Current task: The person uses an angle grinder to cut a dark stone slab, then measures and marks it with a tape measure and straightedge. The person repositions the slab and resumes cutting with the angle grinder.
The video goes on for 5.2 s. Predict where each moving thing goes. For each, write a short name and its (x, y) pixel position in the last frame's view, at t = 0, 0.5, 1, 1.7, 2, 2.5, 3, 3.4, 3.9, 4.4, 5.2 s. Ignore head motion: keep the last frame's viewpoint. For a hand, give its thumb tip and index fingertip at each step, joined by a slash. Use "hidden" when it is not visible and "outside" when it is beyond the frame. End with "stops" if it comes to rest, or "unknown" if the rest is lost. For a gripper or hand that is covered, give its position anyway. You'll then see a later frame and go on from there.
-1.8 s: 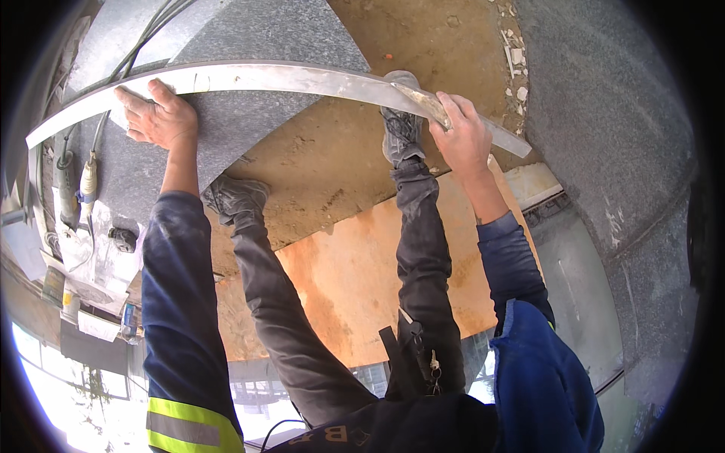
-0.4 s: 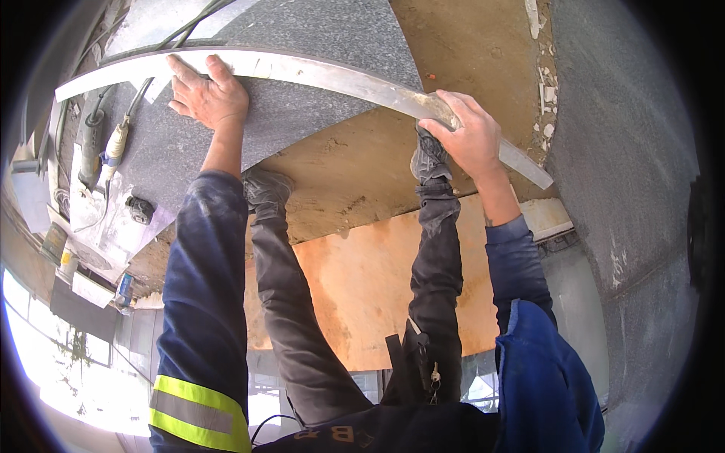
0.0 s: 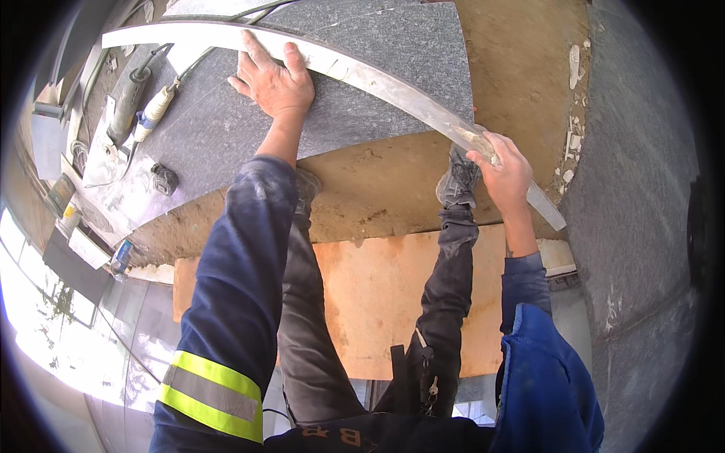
long aluminum straightedge: (357, 75) (358, 75) (348, 70) (353, 70) (359, 73) (359, 73) (371, 79) (379, 83) (379, 85) (353, 64) (346, 63)
worn metal knife: (485, 147) (485, 148) (486, 150) (483, 150) (482, 149) (482, 148) (479, 142) (501, 150) (518, 140) (489, 130) (470, 132)
left hand: (295, 42)/(241, 34) (299, 44)/(244, 34) (303, 46)/(249, 36) (304, 43)/(247, 35) (300, 42)/(244, 35) (304, 43)/(248, 34) (366, 76)/(270, 41) (365, 74)/(273, 42) (361, 73)/(268, 43) (377, 77)/(283, 43) (371, 76)/(277, 42)
right hand: (469, 153)/(487, 134) (471, 153)/(489, 133) (473, 155)/(489, 133) (470, 155)/(487, 133) (470, 153)/(488, 132) (469, 152)/(486, 132) (465, 150)/(483, 131) (481, 158)/(511, 139) (518, 164)/(524, 136) (498, 164)/(500, 123) (466, 151)/(474, 122)

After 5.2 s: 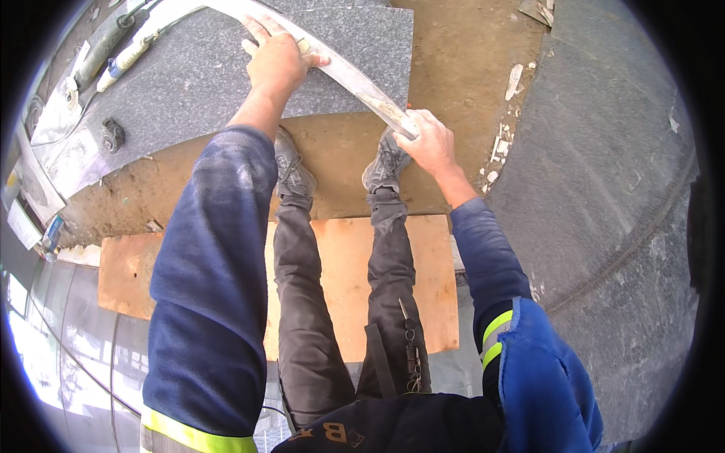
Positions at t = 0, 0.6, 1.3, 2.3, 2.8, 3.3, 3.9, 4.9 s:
long aluminum straightedge: (308, 45) (308, 45) (317, 51) (301, 38) (319, 52) (316, 44) (324, 51) (320, 54)
worn metal knife: (402, 120) (400, 117) (429, 121) (310, 35) (449, 158) (315, 32) (366, 68) (336, 50)
left hand: (326, 59)/(257, 16) (326, 61)/(263, 19) (325, 59)/(259, 15) (323, 57)/(267, 22) (330, 65)/(266, 21) (332, 64)/(273, 22) (336, 63)/(269, 15) (326, 61)/(260, 18)
right hand: (396, 136)/(408, 112) (398, 136)/(407, 112) (434, 151)/(437, 122) (340, 65)/(312, 33) (465, 176)/(443, 141) (352, 56)/(324, 27) (405, 106)/(373, 66) (378, 93)/(351, 54)

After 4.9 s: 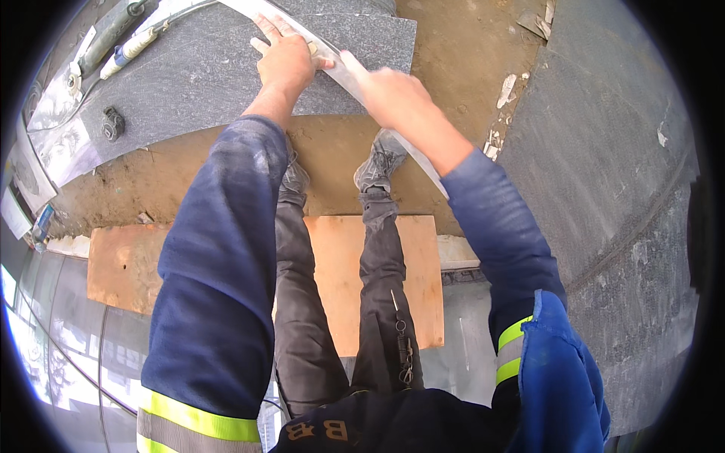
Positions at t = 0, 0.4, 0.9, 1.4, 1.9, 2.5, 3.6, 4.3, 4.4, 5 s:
worn metal knife: (341, 54) (409, 89) (396, 108) (329, 32) (470, 195) (321, 37) (429, 145) (378, 91) (469, 189) (415, 113)
right hand: (377, 98)/(354, 60) (441, 141)/(419, 100) (423, 146)/(403, 110) (355, 71)/(331, 31) (478, 196)/(461, 169) (355, 79)/(331, 44) (449, 174)/(429, 141) (397, 115)/(374, 78) (484, 201)/(471, 171) (402, 144)/(420, 124)

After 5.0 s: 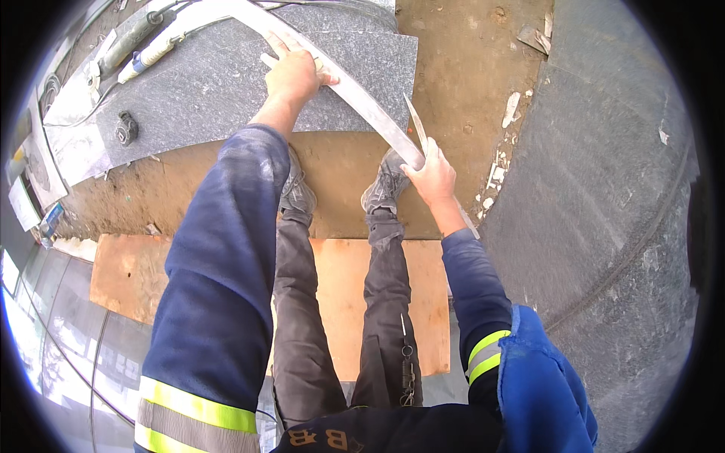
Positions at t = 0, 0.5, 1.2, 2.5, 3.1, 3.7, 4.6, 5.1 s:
long aluminum straightedge: (328, 70) (320, 63) (267, 90) (564, 334) (570, 339) (574, 317) (582, 322) (582, 322)
worn metal knife: (420, 130) (414, 154) (397, 226) (560, 380) (579, 363) (587, 340) (578, 312) (571, 303)
left hand: (336, 79)/(302, 57) (320, 86)/(327, 102) (207, 261)/(205, 253) (253, 343)/(246, 331) (232, 343)/(232, 336) (239, 337)/(236, 326) (224, 329)/(221, 320) (233, 347)/(226, 333)
right hand: (408, 162)/(426, 142) (411, 193)/(429, 182) (382, 273)/(418, 243) (548, 398)/(569, 382) (576, 383)/(592, 364) (585, 360)/(598, 341) (566, 334)/(577, 317) (562, 323)/(577, 301)

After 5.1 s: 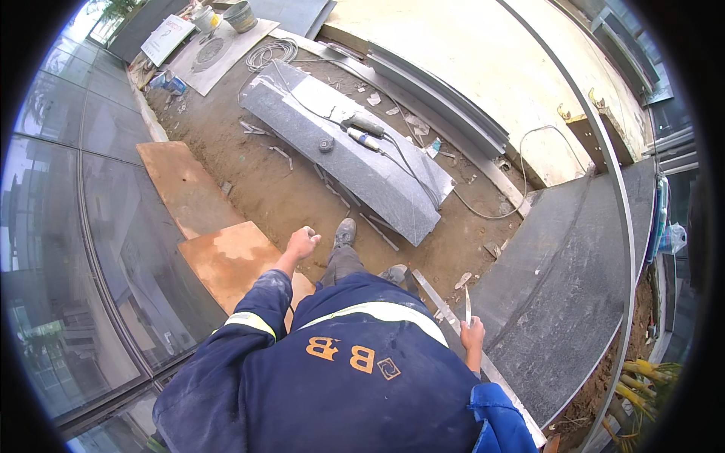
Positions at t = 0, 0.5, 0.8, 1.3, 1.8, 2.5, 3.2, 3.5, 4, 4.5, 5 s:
worn metal knife: (468, 311) (474, 291) (465, 292) (463, 301) (463, 300) (464, 295) (456, 294) (451, 290) (457, 290) stops
left hand: (319, 237)/(312, 235) (306, 256)/(300, 256) (304, 262)/(298, 262) (311, 249)/(305, 248) (305, 258)/(300, 258) (308, 247)/(302, 246) (302, 255)/(300, 254) (301, 251)/(298, 250) (307, 250)/(304, 250) stops
right hand: (463, 322)/(472, 317) (472, 302)/(480, 296) (461, 304)/(470, 298) (457, 313)/(466, 307) (458, 311)/(467, 306) (458, 307)/(467, 302) (453, 307)/(460, 302) (448, 303)/(453, 300) (453, 303)/(460, 299) stops

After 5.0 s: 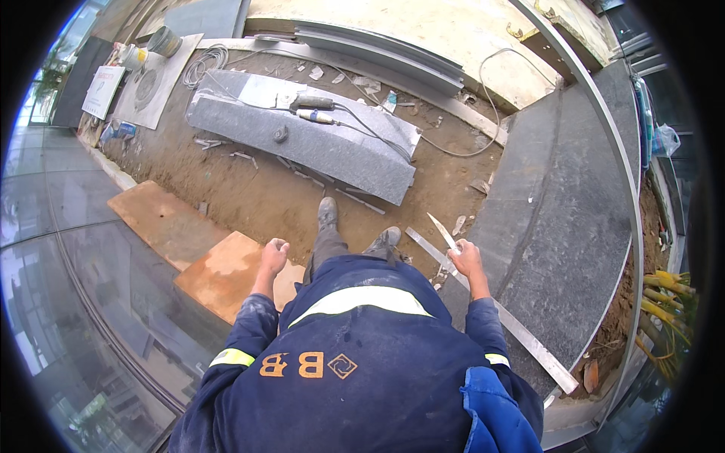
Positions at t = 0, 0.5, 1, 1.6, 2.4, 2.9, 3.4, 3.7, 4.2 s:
worn metal knife: (447, 238) (391, 190) (343, 145) (343, 131) stops
black tape measure: (281, 134) (281, 134) (281, 134) (270, 123) (263, 92) stops
long dark speckled stone slab: (298, 144) (298, 144) (298, 144) (298, 144) (298, 144) (298, 144) (298, 144) (298, 144) (312, 163)
black and grey power cords: (375, 135) (375, 135) (375, 135) (375, 135) (375, 135) (375, 135) (389, 137) (394, 115) (369, 106)
left hand: (287, 244)/(284, 244) (272, 256)/(270, 257) (274, 194)/(268, 189) (279, 132)/(266, 121) (281, 170)/(271, 165) (285, 183)/(282, 183) (315, 195)/(311, 194) (311, 190)/(308, 190) (266, 160)/(266, 169)
right hand: (450, 251)/(456, 245) (397, 203)/(401, 193) (352, 154)/(355, 149) (351, 160)/(357, 149) (344, 180)/(353, 177) (401, 181)/(412, 178) (415, 158)/(418, 154) (434, 122)/(433, 120) (419, 165)/(428, 161)

